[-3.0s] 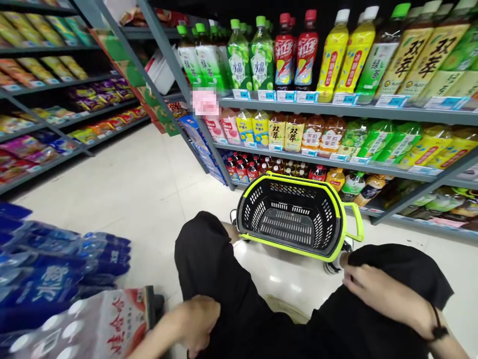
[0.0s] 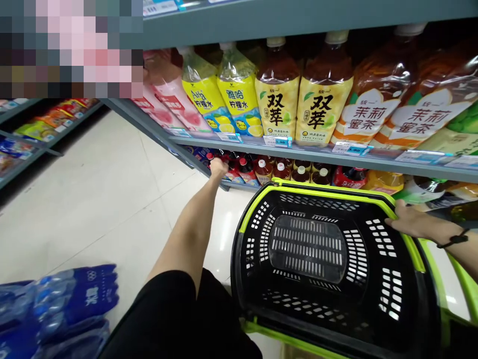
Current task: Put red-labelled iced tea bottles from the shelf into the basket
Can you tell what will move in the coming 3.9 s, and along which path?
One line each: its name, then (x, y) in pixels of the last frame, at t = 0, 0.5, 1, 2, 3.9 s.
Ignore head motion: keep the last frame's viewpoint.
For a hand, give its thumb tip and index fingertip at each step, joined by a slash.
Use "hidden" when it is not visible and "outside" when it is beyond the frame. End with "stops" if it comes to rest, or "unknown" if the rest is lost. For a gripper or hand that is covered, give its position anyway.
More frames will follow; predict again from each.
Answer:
red-labelled iced tea bottle: (231, 172) (213, 170) (245, 234) (326, 292) outside
left hand: (229, 162)/(223, 163) (198, 161)/(193, 164) unknown
right hand: (386, 217)/(396, 213) (385, 217)/(399, 207) (347, 307)/(332, 220) (354, 306)/(320, 251) unknown

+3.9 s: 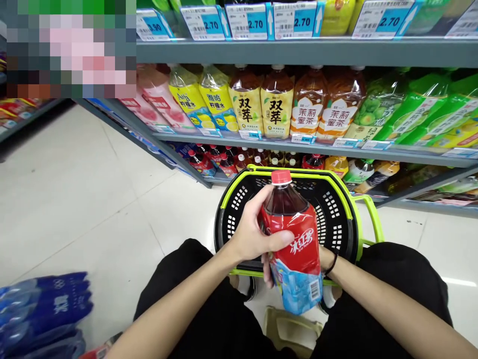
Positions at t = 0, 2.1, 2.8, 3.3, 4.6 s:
red-labelled iced tea bottle: (294, 244) (288, 239) (265, 217) (263, 225) (265, 224)
left hand: (294, 243)/(292, 190) (295, 242)/(284, 189) (238, 170)/(255, 174) (243, 178)/(262, 179) (245, 178)/(258, 179)

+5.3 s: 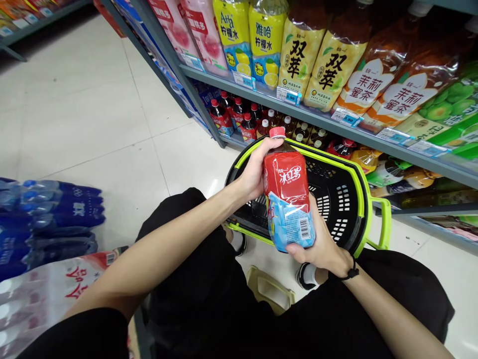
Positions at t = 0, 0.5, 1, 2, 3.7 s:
red-labelled iced tea bottle: (288, 192) (287, 192) (287, 193) (280, 180) (275, 202)
left hand: (283, 137)/(291, 144) (283, 136)/(293, 142) (283, 136)/(292, 140) (265, 131)/(270, 139) (278, 142)/(285, 150)

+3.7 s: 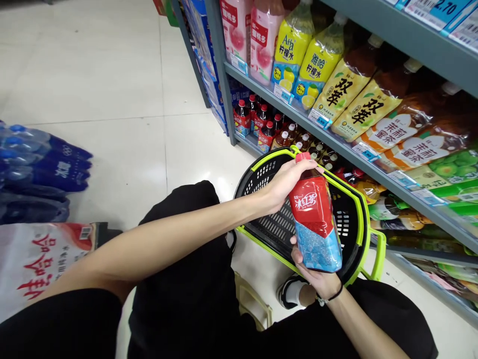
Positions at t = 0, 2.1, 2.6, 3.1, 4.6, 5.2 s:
red-labelled iced tea bottle: (314, 216) hidden (279, 189) stops
red-labelled iced tea bottle: (266, 139) (266, 139) (266, 139) (267, 136) (257, 124) (301, 169)
right hand: (324, 224)/(303, 229) (333, 215)/(329, 217) unknown

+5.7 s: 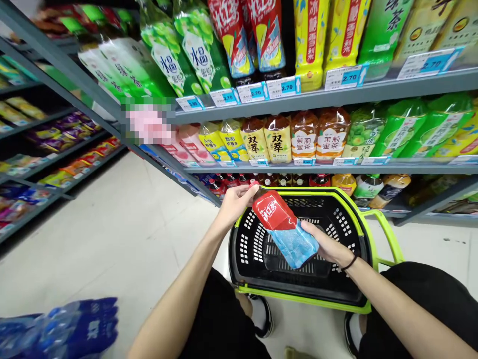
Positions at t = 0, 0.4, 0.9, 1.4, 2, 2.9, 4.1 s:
red-labelled iced tea bottle: (284, 227) (282, 227) (274, 231) (277, 235) (271, 226) (275, 238) (281, 241)
left hand: (265, 184)/(263, 191) (262, 188)/(272, 187) (256, 195)/(261, 200) (256, 199)/(268, 194) (261, 192)/(263, 196) (259, 200)/(273, 200) (270, 204)/(273, 209)
right hand: (298, 223)/(281, 233) (295, 236)/(280, 230) (278, 240)/(275, 230) (291, 236)/(281, 239) (272, 251)/(280, 223) (276, 256)/(282, 250) (286, 225)/(276, 238)

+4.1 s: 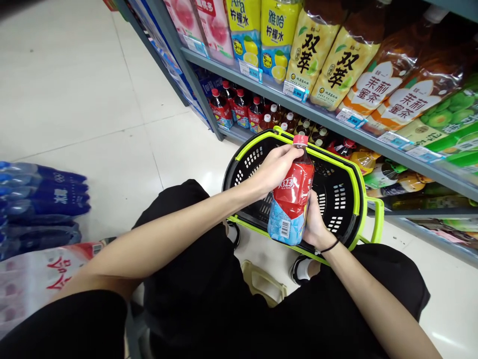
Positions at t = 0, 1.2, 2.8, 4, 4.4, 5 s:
red-labelled iced tea bottle: (292, 194) (316, 186) (320, 187) (316, 190) (311, 198) (306, 200)
left hand: (305, 150)/(302, 158) (328, 195)/(328, 139) (324, 177)/(331, 148) (314, 175)/(326, 152) (308, 150)/(328, 151) (311, 158)/(324, 152)
right hand: (306, 181)/(284, 190) (327, 178)/(300, 178) unknown

